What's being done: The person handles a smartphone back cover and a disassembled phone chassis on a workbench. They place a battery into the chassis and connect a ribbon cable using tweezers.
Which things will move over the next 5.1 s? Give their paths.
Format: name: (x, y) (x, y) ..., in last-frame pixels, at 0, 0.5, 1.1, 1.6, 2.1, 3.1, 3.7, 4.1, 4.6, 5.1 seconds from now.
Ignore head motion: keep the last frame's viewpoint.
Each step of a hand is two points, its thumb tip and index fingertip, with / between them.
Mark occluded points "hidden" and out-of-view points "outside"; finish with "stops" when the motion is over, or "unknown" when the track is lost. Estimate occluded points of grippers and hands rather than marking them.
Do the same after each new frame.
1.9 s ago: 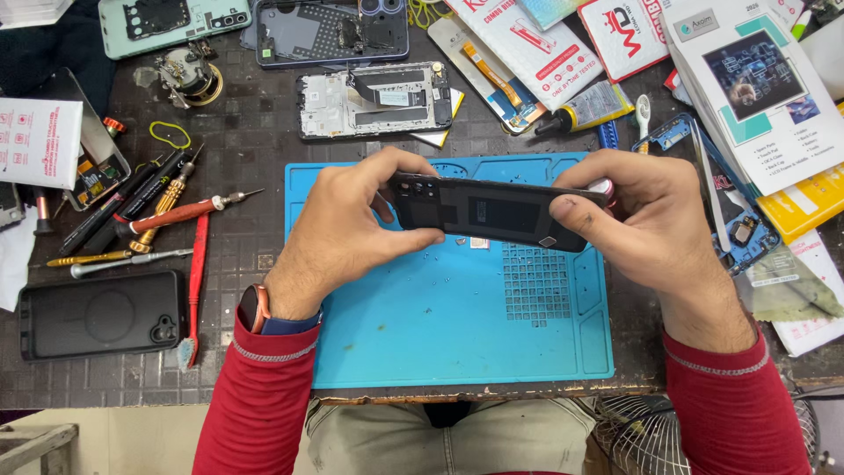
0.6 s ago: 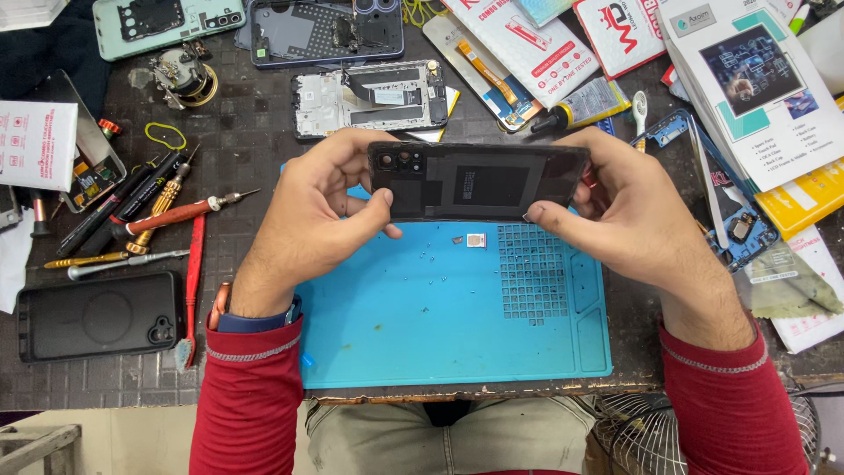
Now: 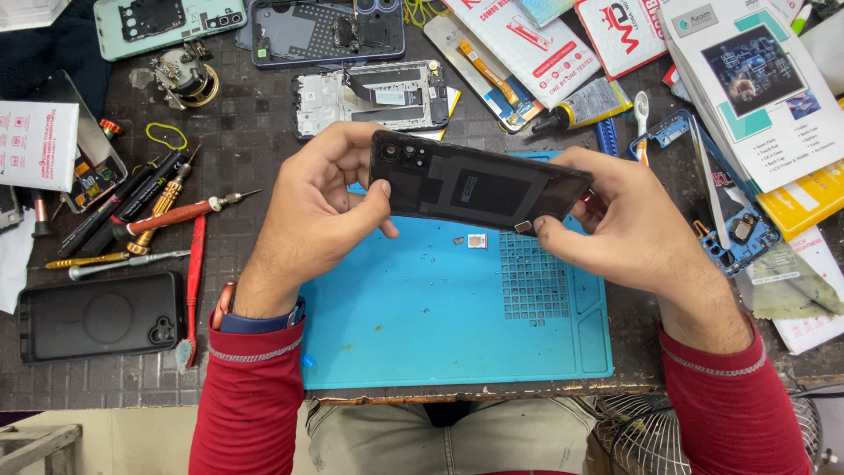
blue phone back cover with black inner side: (477, 185) (482, 181) (449, 146) (442, 161) (473, 147) (456, 197) (459, 245) (479, 292) (492, 292) (488, 287)
red screwdriver with silver end cap: (589, 202) hidden hidden hidden hidden hidden (587, 198) (549, 229) (585, 219) (581, 214)
tiny square metal piece: (524, 227) (519, 240) hidden hidden (487, 203) hidden (504, 210) hidden hidden hidden
left hand: (388, 186)/(397, 140) (389, 164)/(385, 115) (481, 224)/(475, 195) (474, 234)/(468, 199) (466, 229)/(480, 195) (463, 252)/(461, 189) (468, 253)/(477, 228) (485, 301)/(485, 281) (465, 260)/(469, 280) (463, 252)/(446, 283)
right hand: (538, 232)/(539, 195) (534, 217)/(515, 203) (509, 219)/(490, 187) (484, 229)/(485, 229) (518, 212)/(518, 170) (529, 248)/(536, 247) (557, 212)/(550, 180) (515, 249)/(500, 209) (543, 253)/(535, 210) (540, 252)/(530, 209)

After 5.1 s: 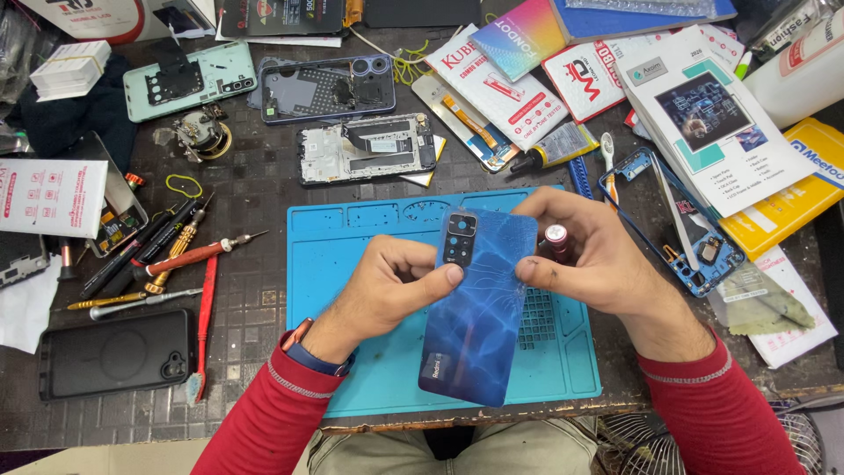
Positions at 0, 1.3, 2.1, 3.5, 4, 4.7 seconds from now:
blue phone back cover with black inner side: (477, 306) (506, 295) (533, 248) (519, 250) (513, 256) (367, 243)
red screwdriver with silver end cap: (555, 236) (582, 213) (617, 198) (616, 200) (613, 207) (569, 238)
left hand: (453, 275)/(440, 304) (454, 304)/(469, 245) (474, 310)/(480, 272) (456, 285)/(471, 269) (461, 275)/(475, 275) (419, 254)/(418, 257)
right hand: (522, 271)/(512, 233) (549, 220)/(552, 229) (581, 174)/(575, 199) (573, 181)/(584, 215) (572, 194)/(574, 216) (527, 228)/(531, 233)

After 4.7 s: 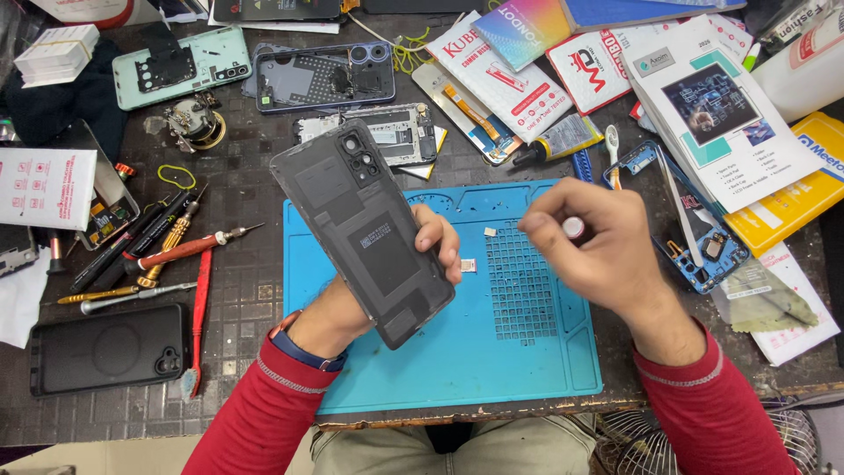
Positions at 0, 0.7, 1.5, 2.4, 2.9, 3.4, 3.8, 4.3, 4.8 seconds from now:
blue phone back cover with black inner side: (364, 234) (398, 293) (487, 187) (473, 186) (486, 173) (476, 180) (474, 183) (483, 181) (494, 210)
red screwdriver with silver end cap: (574, 230) (508, 314) (557, 291) (539, 282) (551, 261) (541, 269) (539, 259) (546, 255) (580, 256)
left hand: (419, 245)/(418, 248) (468, 331)/(461, 301) (457, 253)/(455, 241) (448, 256)/(437, 255) (443, 241)/(438, 237) (446, 259)/(444, 256) (449, 257)/(441, 256) (450, 253)/(439, 252) (469, 285)/(460, 277)
right hand: (530, 219)/(535, 224) (477, 335)/(481, 314) (521, 264)/(543, 271) (502, 257)/(525, 273) (516, 238)/(506, 236) (507, 249)/(520, 261) (503, 244)/(490, 240) (509, 244)/(512, 254) (542, 258)/(548, 276)

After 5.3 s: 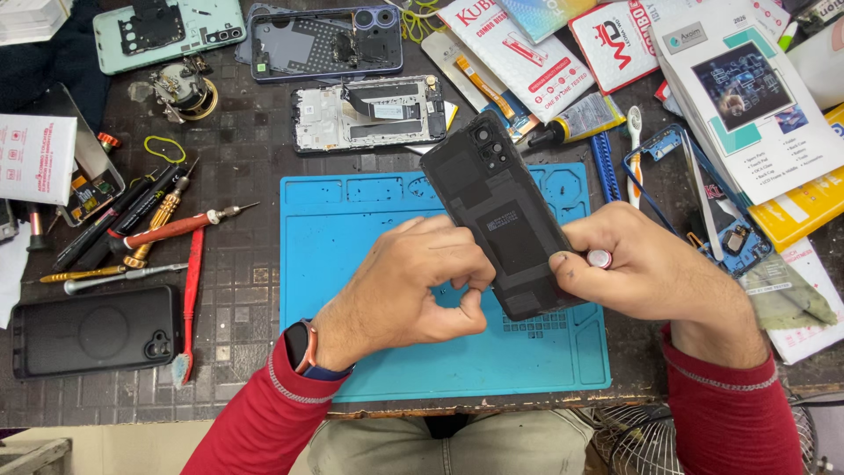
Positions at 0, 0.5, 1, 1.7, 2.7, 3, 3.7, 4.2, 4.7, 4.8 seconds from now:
blue phone back cover with black inner side: (500, 216) (507, 222) (507, 226) (508, 178) (504, 198) stops
red screwdriver with silver end cap: (599, 259) (608, 256) (603, 250) (605, 240) (597, 255) (603, 252) (610, 250) stops
left hand: (472, 305)/(469, 290) (451, 293)/(450, 291) (271, 183)/(284, 216) (466, 251)/(471, 231) (477, 265)/(467, 254) (460, 256)/(457, 243) (247, 164)/(273, 186) (311, 159)/(310, 174) (206, 125)/(216, 97) (185, 124)/(185, 84)
right hand: (554, 269)/(577, 287) (563, 270)/(598, 287) (564, 267)/(603, 284) (558, 240)/(541, 251) (552, 262)/(563, 278) (556, 262)/(581, 284) (565, 262)/(575, 284) (568, 260)/(585, 282) (568, 259)/(573, 278) (569, 259)/(576, 279)

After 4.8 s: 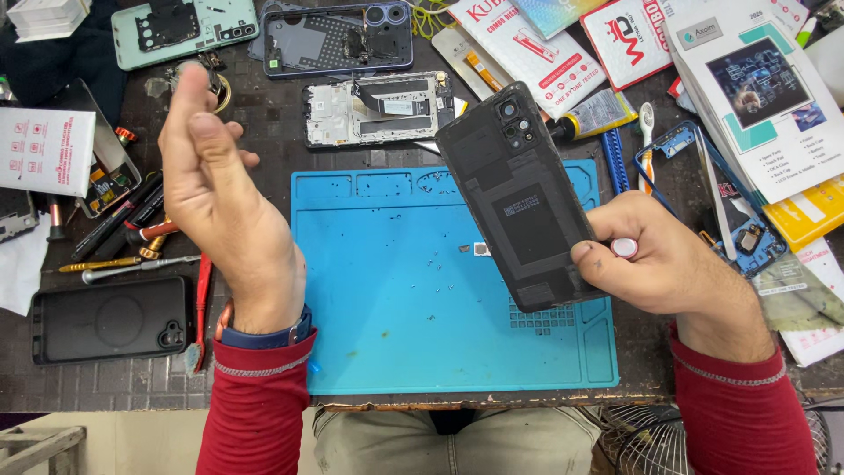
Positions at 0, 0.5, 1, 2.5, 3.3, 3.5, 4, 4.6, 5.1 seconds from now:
blue phone back cover with black inner side: (517, 197) (514, 202) (513, 192) (484, 197) (496, 177) (491, 186) (490, 192) (493, 180) (483, 196)
red screwdriver with silver end cap: (624, 247) (618, 250) (615, 247) (567, 268) (581, 251) (577, 259) (575, 264) (577, 252) (570, 266)
left hand: (195, 119)/(196, 79) (217, 127)/(227, 112) (471, 237)/(457, 232) (461, 247)/(445, 256) (462, 232)/(461, 235) (462, 237)/(460, 237) (460, 245)/(455, 244) (453, 229)/(456, 226) (458, 248)/(453, 247)
right hand: (577, 258)/(583, 278) (572, 261)/(583, 279) (566, 253)/(559, 269) (525, 271)/(546, 284) (536, 249)/(524, 254) (531, 257)/(521, 261) (532, 266)/(535, 275) (535, 248)/(527, 254) (528, 264)/(528, 272)

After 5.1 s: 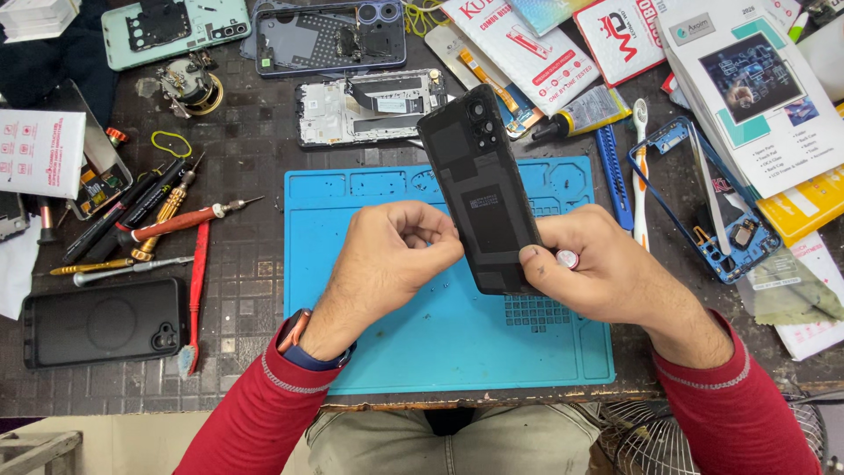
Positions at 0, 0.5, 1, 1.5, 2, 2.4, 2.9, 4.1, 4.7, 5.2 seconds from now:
blue phone back cover with black inner side: (480, 191) (480, 192) (481, 213) (507, 174) (503, 179) (493, 188) (497, 201) (500, 185) (487, 200) (476, 215)
red screwdriver with silver end cap: (567, 260) (562, 255) (567, 259) (589, 236) (584, 242) (576, 250) (583, 252) (596, 255) (581, 261) (578, 271)
left hand: (456, 243)/(450, 242) (454, 244)/(440, 249) (426, 212)/(406, 212) (461, 229)/(458, 207) (462, 228)/(457, 218) (465, 233)/(448, 235) (442, 220)/(437, 212) (463, 229)/(464, 227) (446, 217)/(440, 222) (399, 168)/(399, 161)
right hand: (525, 258)/(525, 267) (524, 253)/(526, 267) (524, 263)/(556, 278) (544, 233)/(534, 255) (538, 239)/(549, 261) (531, 248)/(540, 263) (540, 260)/(568, 280) (549, 260)/(550, 270) (535, 267)/(559, 277) (531, 279)/(556, 281)

